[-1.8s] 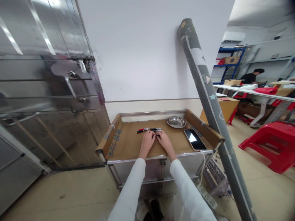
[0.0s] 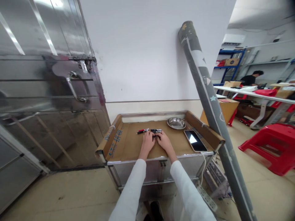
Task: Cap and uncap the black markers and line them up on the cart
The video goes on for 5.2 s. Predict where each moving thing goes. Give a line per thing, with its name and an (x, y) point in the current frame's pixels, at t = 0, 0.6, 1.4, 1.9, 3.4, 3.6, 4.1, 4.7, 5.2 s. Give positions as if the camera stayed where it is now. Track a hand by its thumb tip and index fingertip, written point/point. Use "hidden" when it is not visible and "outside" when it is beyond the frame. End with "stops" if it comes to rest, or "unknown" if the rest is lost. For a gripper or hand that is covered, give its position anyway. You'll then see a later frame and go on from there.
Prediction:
black marker: (140, 133) (140, 133) (139, 133) (139, 133) (154, 132) stops
left hand: (153, 138)/(154, 136) (152, 137)/(153, 135) (146, 136)/(145, 132) (144, 136)/(143, 133) (151, 135)/(154, 134) (152, 135)/(155, 133) (154, 134)/(154, 132) (153, 133)/(153, 130) (152, 133)/(152, 131)

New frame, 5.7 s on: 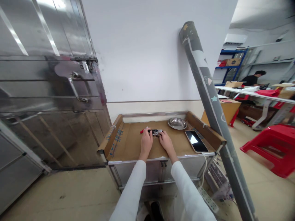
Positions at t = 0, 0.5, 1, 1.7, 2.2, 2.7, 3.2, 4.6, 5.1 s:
left hand: (151, 132)/(151, 129) (148, 132)/(148, 129) (150, 132)/(150, 130) (145, 133)/(145, 131) (145, 133)/(145, 131) (154, 136)/(155, 135) (154, 139)/(156, 138) stops
right hand: (161, 136)/(158, 134) (160, 135)/(157, 132) (165, 133)/(166, 130) (159, 138)/(157, 138) (159, 140)/(156, 139) (164, 136)/(160, 135) (164, 136)/(160, 135) (166, 136)/(165, 135) (162, 136)/(159, 136)

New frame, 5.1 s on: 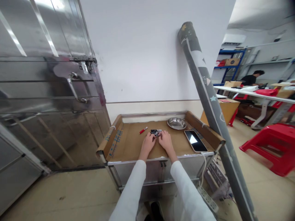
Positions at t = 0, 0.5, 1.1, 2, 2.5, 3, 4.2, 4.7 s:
red marker: (143, 130) (143, 130) (143, 130) (142, 131) (146, 133) (146, 132) (149, 132) (149, 132)
left hand: (155, 139)/(155, 139) (154, 139)/(155, 138) (151, 135)/(152, 135) (143, 136)/(143, 135) (141, 136)/(142, 135) (145, 137)/(143, 136) (147, 137)/(146, 136) (147, 137)/(146, 136)

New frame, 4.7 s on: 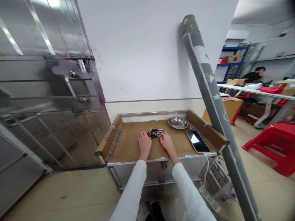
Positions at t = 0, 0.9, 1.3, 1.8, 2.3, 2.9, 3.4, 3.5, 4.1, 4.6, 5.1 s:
red marker: (149, 133) (150, 133) (150, 133) (150, 132) (156, 132) (156, 133) (153, 131) (154, 131) (162, 140) stops
left hand: (147, 137)/(147, 136) (148, 137)/(147, 136) (149, 137)/(147, 135) (146, 134)/(147, 133) (151, 132)/(154, 132) (152, 132)/(153, 129) (147, 131)/(148, 129) (148, 131)/(149, 130) (158, 140)/(158, 140) (156, 142)/(160, 141) (158, 144)/(161, 144)
right hand: (162, 137)/(159, 138) (162, 137)/(159, 138) (162, 137)/(159, 138) (163, 135)/(161, 131) (161, 136)/(158, 132) (159, 135)/(156, 134) (160, 133)/(157, 133) (161, 132)/(159, 132) (167, 131)/(165, 130) (164, 132)/(163, 133) (164, 132)/(163, 133)

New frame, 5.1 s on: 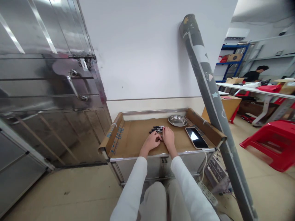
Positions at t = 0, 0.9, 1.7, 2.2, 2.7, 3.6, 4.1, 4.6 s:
left hand: (159, 141)/(161, 141) (156, 135)/(159, 135) (157, 137)/(158, 137) (156, 137)/(156, 136) (155, 136)/(156, 135) (147, 135)/(146, 132) stops
right hand: (164, 129)/(163, 130) (162, 131)/(160, 130) (160, 136)/(157, 134) (162, 135)/(159, 135) (164, 134)/(162, 134) stops

